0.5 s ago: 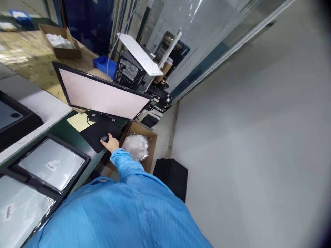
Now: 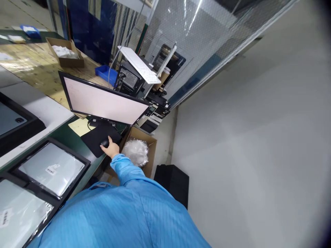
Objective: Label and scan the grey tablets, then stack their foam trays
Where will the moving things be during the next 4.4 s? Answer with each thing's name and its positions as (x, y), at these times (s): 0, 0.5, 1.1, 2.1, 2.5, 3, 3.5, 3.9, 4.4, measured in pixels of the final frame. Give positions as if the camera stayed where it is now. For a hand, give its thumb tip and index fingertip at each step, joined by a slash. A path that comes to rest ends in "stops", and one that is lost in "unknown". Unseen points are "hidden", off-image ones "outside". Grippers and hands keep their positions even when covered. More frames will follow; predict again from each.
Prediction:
black computer mouse: (105, 144) (96, 150) (111, 148) stops
grey tablet: (18, 215) (18, 215) (18, 215) (18, 215) (18, 215) (18, 215) outside outside outside
clear plastic bag: (19, 215) (11, 225) outside hidden outside outside hidden hidden hidden
small white barcode label: (6, 217) (19, 215) (34, 213) (9, 237) (10, 235) (21, 221) (33, 205) (42, 191) hidden
right hand: (100, 147)/(109, 137) (83, 158)/(86, 152) (35, 211)/(39, 205) (11, 233)/(20, 226) (11, 231)/(19, 224) (26, 214)/(30, 212) (40, 201)/(42, 202) (46, 191)/(44, 191) (84, 159)/(87, 161)

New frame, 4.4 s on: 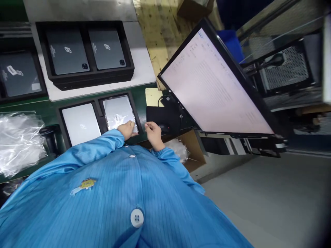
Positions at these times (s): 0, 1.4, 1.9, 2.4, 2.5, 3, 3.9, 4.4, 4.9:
black foam tray: (100, 120) (100, 120) (100, 120) (100, 120) (100, 120) (100, 120) (100, 120) (102, 126) (91, 78)
grey tablet: (81, 124) (81, 124) (81, 124) (81, 124) (81, 124) (81, 124) (81, 124) (83, 128) (64, 80)
grey tablet: (119, 114) (119, 114) (119, 114) (119, 114) (119, 114) (119, 114) (114, 114) (119, 120) (116, 78)
clear plastic bag: (121, 116) (102, 123) (10, 140) (14, 139) (12, 143) hidden hidden hidden hidden
small white barcode label: hidden (118, 120) (117, 119) (117, 118) (117, 119) (146, 123) (126, 120) hidden hidden
left hand: (135, 133)/(132, 128) (95, 128)/(94, 133) (35, 152)/(37, 155) (41, 138)/(38, 142) (54, 132)/(52, 135) (134, 124)/(135, 122) (122, 122)/(125, 119) (74, 143)/(63, 142) (49, 106)/(48, 111)
right hand: (145, 124)/(144, 126) (118, 122)/(120, 124) (119, 122)/(120, 124) (118, 121)/(120, 123) (118, 121)/(119, 123) (145, 125)/(146, 128) (128, 120)/(130, 120) (136, 130)/(137, 127) (139, 93)/(138, 89)

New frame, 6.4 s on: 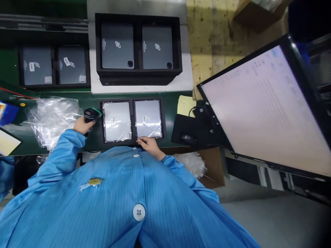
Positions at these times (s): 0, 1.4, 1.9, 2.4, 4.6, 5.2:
black barcode scanner: (91, 115) hidden hidden (126, 119) (90, 128) (90, 128)
black computer mouse: (188, 139) (191, 132) (192, 131) (191, 137) (189, 139) (189, 139)
clear plastic bag: (117, 123) (117, 123) (117, 123) (117, 123) (116, 118) (111, 120)
right hand: (138, 140)/(136, 141) (193, 133)/(200, 132) (193, 130)/(199, 131) (185, 138)/(192, 134) (163, 134)/(162, 133) (118, 128)/(119, 130)

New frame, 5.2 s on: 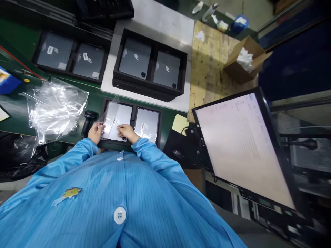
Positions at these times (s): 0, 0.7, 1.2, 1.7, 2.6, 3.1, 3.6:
grey tablet: (117, 121) (117, 121) (117, 121) (117, 121) (117, 121) (117, 121) (117, 114)
clear plastic bag: (112, 117) (33, 98) (19, 144) (19, 144) hidden hidden hidden
small white barcode label: (118, 130) (115, 121) (116, 126) (116, 125) (112, 122) (119, 122) (135, 126)
left hand: (102, 125)/(102, 126) (56, 126)/(51, 126) (1, 151)/(13, 148) (20, 165)/(28, 163) (102, 118)/(105, 113) (115, 129)/(119, 128) (131, 130)/(127, 131)
right hand: (117, 127)/(117, 129) (113, 122)/(115, 124) (114, 126)/(118, 128) (114, 126)/(119, 128) (110, 125)/(112, 127) (118, 125)/(119, 127) (133, 128)/(133, 129)

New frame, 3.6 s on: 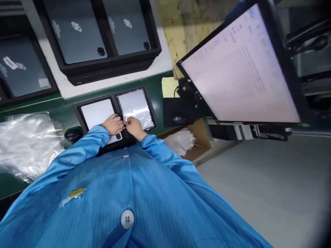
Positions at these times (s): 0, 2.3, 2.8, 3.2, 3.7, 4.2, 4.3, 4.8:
clear plastic bag: (136, 111) hidden (27, 140) (25, 146) (34, 150) hidden hidden hidden
small white barcode label: hidden (131, 112) (130, 114) (130, 114) (135, 114) (163, 117) (163, 115) (152, 110)
right hand: (126, 123)/(126, 125) (134, 116)/(133, 117) (134, 116)/(134, 117) (133, 115)/(132, 113) (135, 116)/(134, 111) (163, 120)/(163, 114) (163, 118)/(163, 113) (150, 114)/(149, 109)

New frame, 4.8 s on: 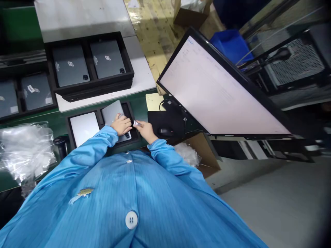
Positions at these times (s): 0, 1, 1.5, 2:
black foam tray: (101, 126) (104, 132) (93, 77) (76, 61)
grey tablet: (85, 129) (84, 136) (65, 82) (49, 62)
grey tablet: (116, 121) (121, 124) (120, 74) (99, 56)
left hand: (130, 128)/(129, 127) (82, 149)/(79, 153) unknown
right hand: (133, 126)/(134, 122) (135, 129)/(136, 130) (138, 85)/(140, 89) (121, 71)/(124, 67)

